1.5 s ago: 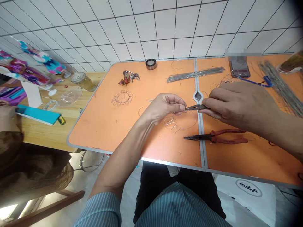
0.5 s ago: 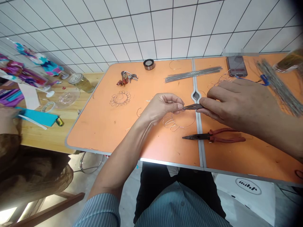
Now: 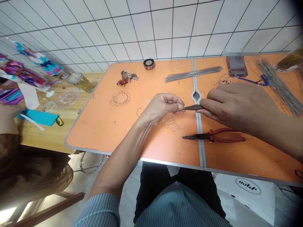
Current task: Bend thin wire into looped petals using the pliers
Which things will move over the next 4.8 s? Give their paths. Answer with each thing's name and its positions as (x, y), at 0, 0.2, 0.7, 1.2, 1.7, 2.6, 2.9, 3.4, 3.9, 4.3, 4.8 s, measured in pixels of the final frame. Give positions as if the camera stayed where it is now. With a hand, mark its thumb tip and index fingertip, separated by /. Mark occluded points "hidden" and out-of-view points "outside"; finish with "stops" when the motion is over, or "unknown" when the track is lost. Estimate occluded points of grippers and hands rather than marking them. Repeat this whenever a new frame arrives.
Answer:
yellow-handled needle-nose pliers: (197, 107) (197, 108) (197, 108) (202, 112) (193, 117) stops
thin wire with looped petals: (176, 120) (176, 121) (176, 121) (173, 111) (176, 116) (183, 114) (182, 116) stops
left hand: (188, 108)/(182, 106) (188, 108)/(182, 106) (187, 108)/(182, 107) (178, 98)/(173, 96) (185, 104)/(180, 99) (189, 100)/(183, 100) (191, 101)/(184, 102) (191, 98)/(183, 101) (194, 99)/(184, 102) (193, 99)/(185, 101) (197, 101)/(186, 105)
right hand: (197, 108)/(212, 114) (197, 110)/(212, 113) (197, 111)/(212, 115) (199, 113)/(202, 113) (189, 105)/(187, 108) (196, 109)/(195, 117) (195, 108)/(193, 115) (192, 110)/(189, 113) (186, 110)/(187, 113) (189, 107)/(191, 109) (189, 106)/(192, 109)

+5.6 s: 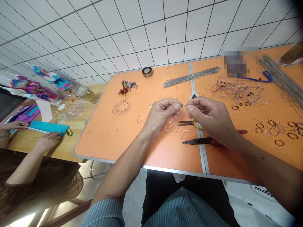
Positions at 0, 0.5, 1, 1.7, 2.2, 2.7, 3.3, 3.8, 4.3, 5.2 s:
yellow-handled needle-nose pliers: (191, 123) (191, 123) (191, 123) (191, 123) (192, 123) (193, 120) (186, 127) (190, 96) (190, 99) (186, 103)
thin wire with looped petals: (178, 122) (176, 121) (176, 123) (175, 120) (173, 119) (171, 117) (169, 116) (168, 105) (172, 109) (171, 112)
left hand: (186, 103)/(180, 108) (185, 102)/(177, 107) (186, 102)/(180, 109) (181, 100)/(177, 103) (180, 98)/(175, 102) (178, 97)/(174, 101) (175, 94)/(171, 99) (175, 86)/(170, 93) (178, 93)/(174, 98) (175, 95)/(175, 99)
right hand: (186, 106)/(187, 112) (197, 112)/(195, 111) (186, 109)/(186, 114) (184, 108)/(184, 111) (199, 127)/(198, 121) (200, 123)/(201, 124) (190, 126)/(191, 130) (191, 99)/(192, 104) (194, 104)/(193, 104) (198, 103)/(189, 100)

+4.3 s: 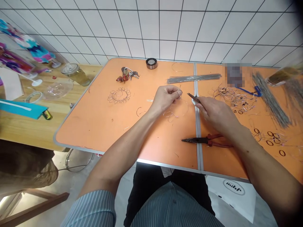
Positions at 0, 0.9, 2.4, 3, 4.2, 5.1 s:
yellow-handled needle-nose pliers: (196, 99) (190, 102) (189, 102) (190, 104) (191, 114) (191, 114)
thin wire with looped petals: (176, 107) (174, 109) (175, 109) (175, 110) (178, 103) (184, 103)
left hand: (185, 91)/(181, 96) (181, 92)/(182, 97) (181, 92)/(181, 98) (181, 93)/(181, 98) (191, 85)/(183, 89) (196, 90)/(186, 95)
right hand: (197, 104)/(195, 104) (202, 104)/(192, 101) (198, 105)/(193, 102) (192, 108)/(192, 107) (196, 102)/(189, 106) (196, 104)/(195, 109)

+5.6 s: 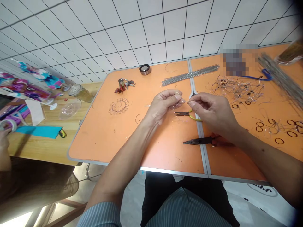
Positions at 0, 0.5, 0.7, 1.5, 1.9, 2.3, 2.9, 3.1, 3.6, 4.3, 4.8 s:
thin wire with looped petals: (180, 107) (180, 109) (179, 109) (179, 113) (179, 114) (179, 116) (179, 109) stops
left hand: (187, 94)/(179, 96) (189, 96)/(179, 97) (189, 96)/(179, 97) (190, 101)/(183, 95) (188, 105)/(182, 94) (189, 105)/(182, 96) (183, 91)/(180, 97) (182, 95)/(181, 98) (184, 95)/(182, 99) (184, 96)/(181, 101) (185, 96)/(180, 102)
right hand: (189, 103)/(188, 107) (189, 103)/(189, 107) (189, 103)/(189, 107) (188, 103)/(187, 105) (191, 104)/(186, 105) (190, 105)/(185, 108) (195, 97)/(194, 97) (195, 98)/(193, 98) (190, 101)/(190, 100) (193, 100)/(192, 102) (193, 100)/(193, 102)

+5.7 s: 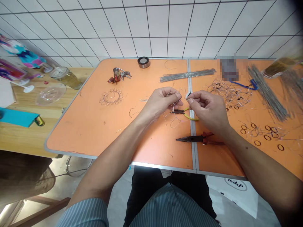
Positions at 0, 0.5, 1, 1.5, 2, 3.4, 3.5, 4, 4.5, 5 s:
thin wire with looped petals: (174, 108) (173, 107) (173, 107) (174, 108) (174, 108) (182, 91) (181, 91) (182, 90) (181, 89) (176, 101)
left hand: (186, 95)/(179, 99) (182, 92)/(179, 95) (185, 91)/(180, 93) (185, 90)/(177, 95) (179, 88)/(174, 92) (185, 99)/(179, 101) (185, 99)/(179, 101) (184, 94)/(177, 99) (181, 90)/(175, 95) (178, 89)/(172, 94)
right hand: (187, 101)/(187, 102) (186, 101)/(186, 102) (188, 102)/(186, 103) (188, 101)/(188, 102) (188, 102)/(188, 101) (207, 87)/(210, 86) (207, 88)/(210, 86) (204, 89)/(207, 88) (198, 93)/(200, 93) (195, 96)/(195, 97)

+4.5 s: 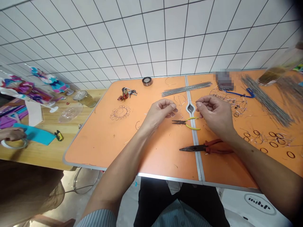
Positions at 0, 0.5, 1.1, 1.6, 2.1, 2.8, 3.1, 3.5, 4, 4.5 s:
thin wire with looped petals: (179, 103) (176, 113) (175, 119) (176, 124) (175, 125) (150, 105) (144, 104) stops
left hand: (178, 104)/(174, 108) (176, 103)/(172, 107) (176, 105)/(173, 107) (179, 106)/(175, 109) (180, 108)/(176, 110) (151, 86)/(145, 93) (138, 86)/(134, 92) (138, 90)/(135, 94) (141, 91)/(137, 95) (145, 94)/(142, 98)
right hand: (195, 105)/(196, 105) (192, 108)/(192, 108) (189, 111)/(189, 111) (188, 113)/(186, 115) (187, 113)/(186, 115) (182, 112)/(180, 112) (170, 113)/(169, 115) (168, 111)/(169, 115) (169, 113)/(170, 116) (178, 110)/(177, 111)

